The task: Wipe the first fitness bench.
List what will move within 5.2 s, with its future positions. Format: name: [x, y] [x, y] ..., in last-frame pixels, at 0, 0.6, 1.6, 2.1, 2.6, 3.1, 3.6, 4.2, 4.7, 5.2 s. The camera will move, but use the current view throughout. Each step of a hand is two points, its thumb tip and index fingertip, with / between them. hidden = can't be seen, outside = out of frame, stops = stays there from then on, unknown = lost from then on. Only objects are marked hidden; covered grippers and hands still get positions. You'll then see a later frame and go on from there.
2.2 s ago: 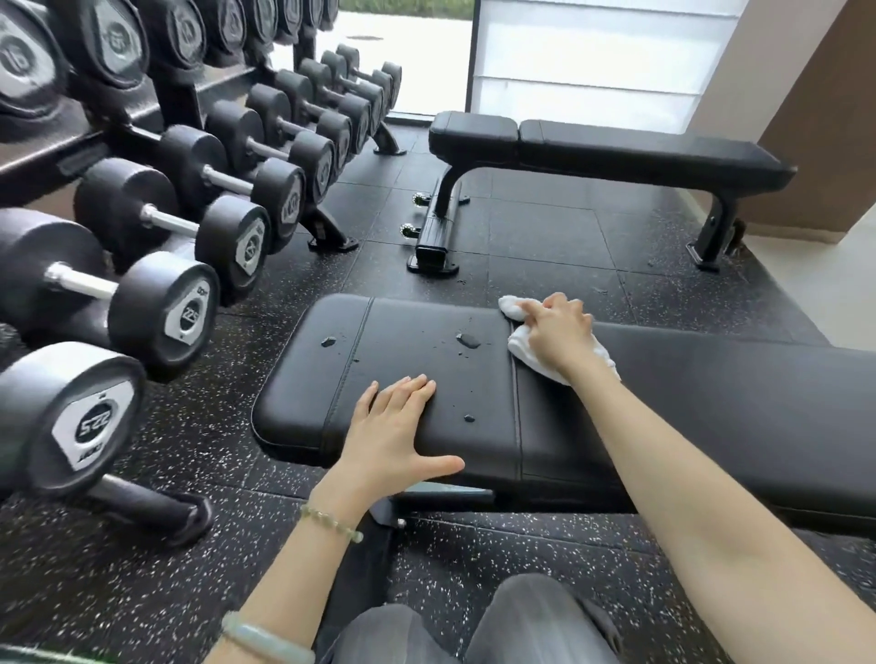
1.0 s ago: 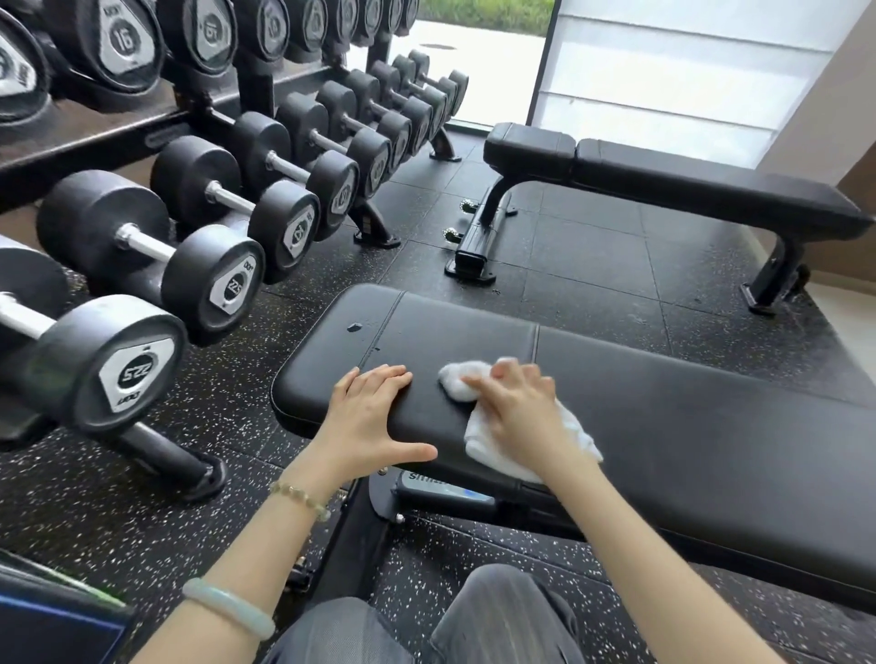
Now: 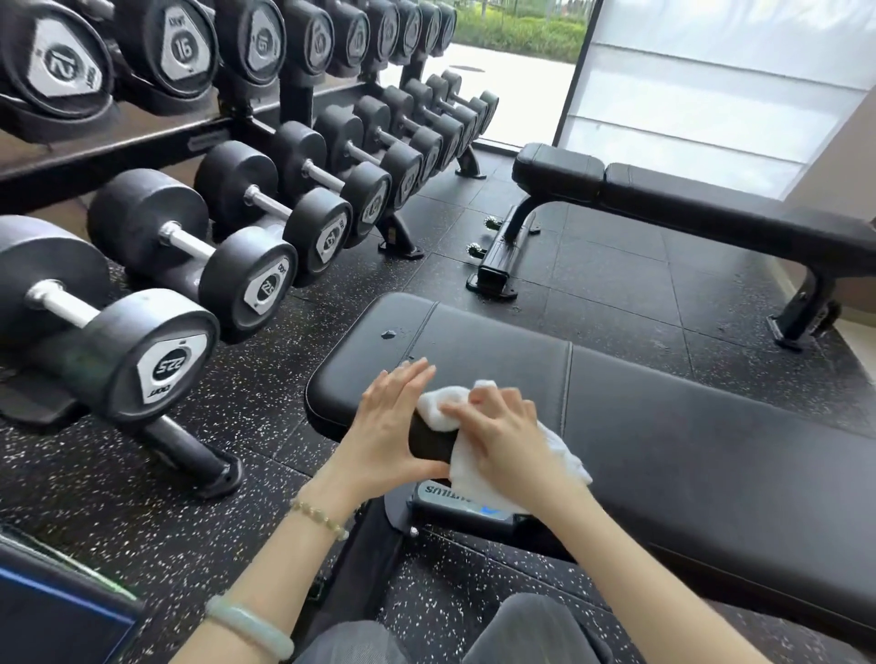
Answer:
white cleaning cloth: [495, 449] [474, 339] [422, 333] [413, 350] [395, 408] [412, 384] [422, 361] [370, 337] [360, 352] [376, 356]
left hand: [453, 465]/[433, 367] [375, 436]/[334, 355] [371, 433]/[333, 356] [369, 432]/[304, 355] [369, 428]/[304, 357] [368, 428]/[315, 359] [375, 452]/[343, 404] [374, 444]/[345, 397] [360, 448]/[342, 403] [364, 448]/[347, 403]
right hand: [471, 437]/[447, 413] [450, 324]/[447, 308] [398, 321]/[386, 301] [390, 340]/[373, 317] [369, 399]/[352, 378] [389, 375]/[371, 350] [399, 347]/[400, 323] [345, 322]/[331, 328] [330, 350]/[318, 342] [359, 343]/[354, 325]

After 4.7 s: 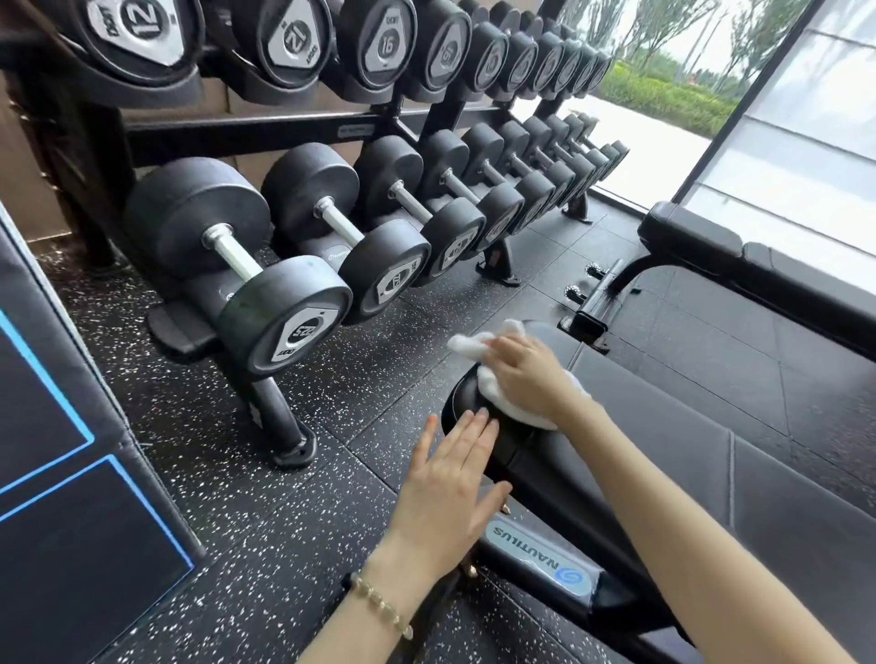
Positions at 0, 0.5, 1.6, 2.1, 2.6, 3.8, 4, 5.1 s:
white cleaning cloth: [509, 375] [522, 384] [505, 354] [478, 383] [511, 458] [539, 468] [593, 516] [629, 529]
left hand: [504, 481]/[487, 424] [510, 483]/[494, 427] [498, 475]/[494, 424] [465, 482]/[467, 450] [397, 484]/[397, 447] [448, 458]/[469, 408] [443, 476]/[479, 414] [509, 494]/[542, 445]
right hand: [483, 365]/[465, 351] [510, 366]/[503, 345] [474, 335]/[491, 351] [446, 366]/[463, 380] [485, 486]/[463, 426] [485, 461]/[528, 416] [539, 509]/[579, 455] [560, 520]/[605, 469]

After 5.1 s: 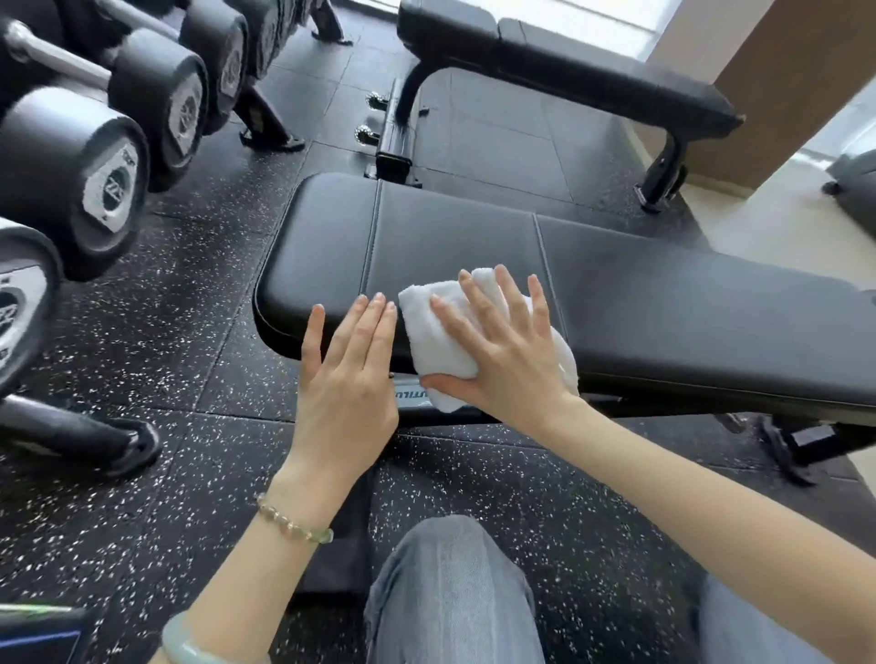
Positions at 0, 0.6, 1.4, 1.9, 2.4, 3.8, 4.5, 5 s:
white cleaning cloth: [482, 340] [482, 347] [554, 366] [568, 364] [605, 369] [654, 378] [772, 396] [714, 384]
left hand: [368, 371]/[378, 308] [390, 385]/[385, 316] [380, 401]/[386, 326] [407, 407]/[394, 334] [500, 412]/[526, 352] [561, 429]/[578, 368] [632, 418]/[659, 364] [629, 413]/[655, 365]
right hand: [424, 366]/[445, 299] [436, 370]/[443, 293] [504, 384]/[519, 324] [519, 378]/[542, 322] [551, 376]/[575, 319] [607, 386]/[636, 338] [727, 395]/[760, 355] [674, 389]/[700, 345]

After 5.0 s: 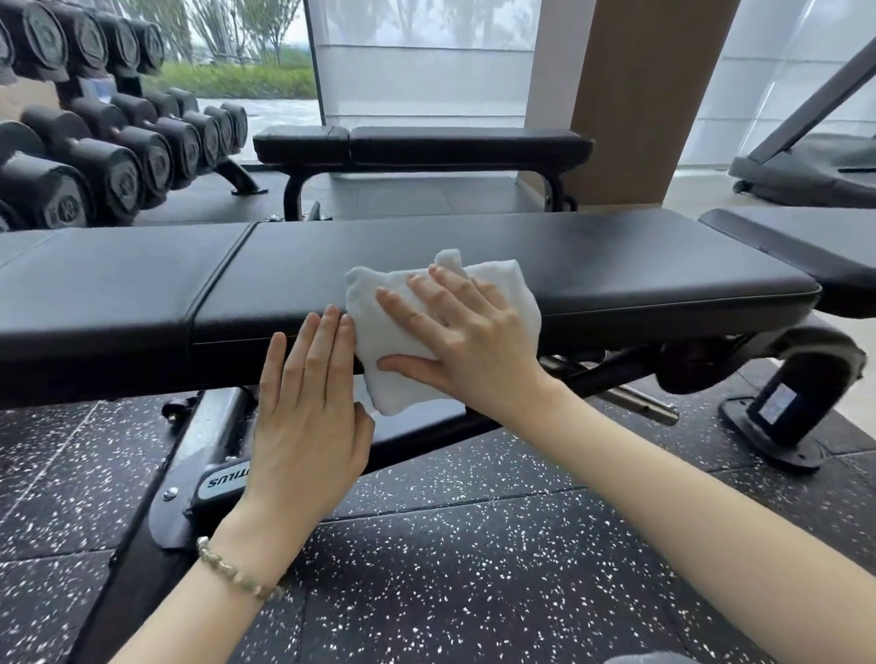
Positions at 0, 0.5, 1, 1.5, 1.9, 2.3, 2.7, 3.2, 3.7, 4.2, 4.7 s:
white cleaning cloth: [438, 329] [577, 318] [703, 304] [789, 290] [783, 296] outside outside outside outside outside outside
left hand: [349, 398]/[332, 319] [507, 378]/[482, 309] [628, 348]/[601, 287] [715, 348]/[703, 276] [748, 362]/[689, 289] [752, 348]/[699, 283] [829, 317]/[787, 254] [837, 340]/[807, 270] [851, 338]/[801, 270] outside outside
right hand: [381, 346]/[394, 284] [536, 333]/[545, 276] [662, 319]/[666, 270] [771, 312]/[761, 269] [772, 304]/[765, 264] outside [874, 276]/[875, 236] outside outside/[869, 253] outside outside

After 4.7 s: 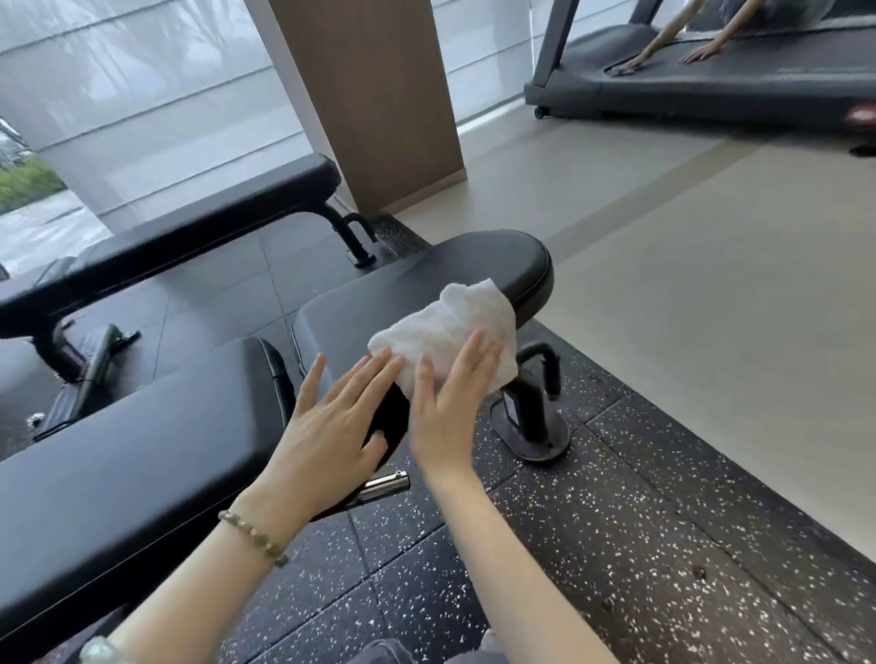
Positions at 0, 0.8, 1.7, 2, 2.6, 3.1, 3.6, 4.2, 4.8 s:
white cleaning cloth: [446, 340] [480, 307] [511, 282] [523, 259] [529, 249] [517, 244] [476, 246] [452, 253] [418, 248]
left hand: [375, 433]/[397, 356] [374, 409]/[383, 363] [469, 266]/[472, 253] [489, 252]/[489, 242] [500, 239]/[489, 234] [502, 228]/[470, 245] [464, 232]/[434, 260] [412, 249]/[395, 280] [349, 273]/[333, 308]
right hand: [422, 352]/[483, 329] [456, 306]/[503, 281] [493, 284]/[537, 262] [497, 273]/[544, 251] [519, 240]/[547, 244] [512, 238]/[516, 238] [475, 237]/[464, 242] [452, 249]/[433, 258] [414, 249]/[396, 263]

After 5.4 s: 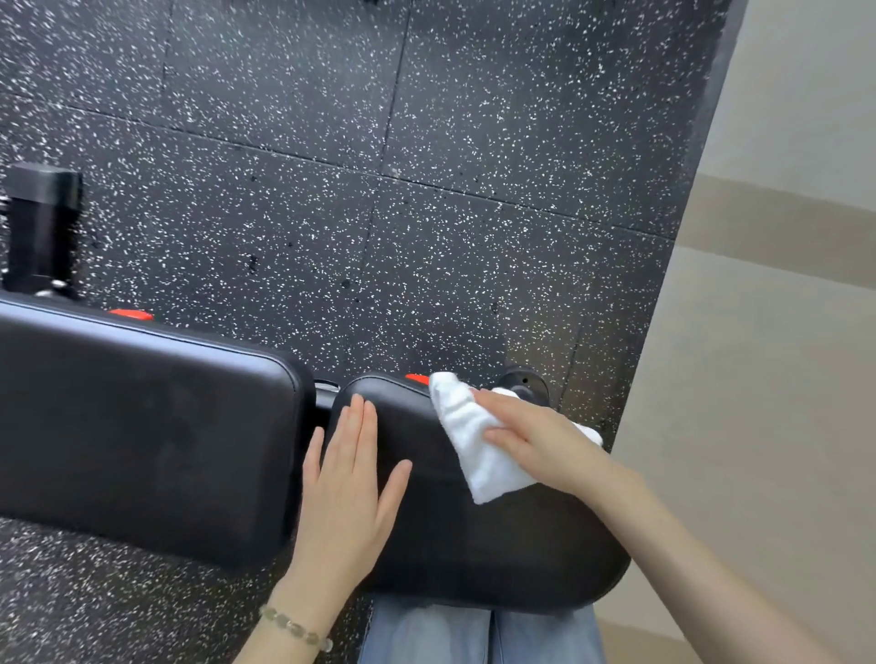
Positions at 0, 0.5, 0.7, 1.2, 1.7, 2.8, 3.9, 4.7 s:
white cleaning cloth: [501, 435] [520, 444] [450, 425] [377, 393] [277, 355] [244, 368] [48, 316] [235, 363]
left hand: [400, 453]/[367, 410] [396, 459]/[370, 403] [382, 461]/[365, 412] [171, 414]/[167, 365] [138, 406]/[131, 360] [122, 401]/[120, 355] outside outside
right hand: [484, 424]/[464, 390] [511, 436]/[488, 398] [435, 414]/[421, 368] [333, 374]/[355, 366] [227, 338]/[244, 324] [206, 354]/[251, 331] [21, 343]/[35, 304] [197, 352]/[260, 340]

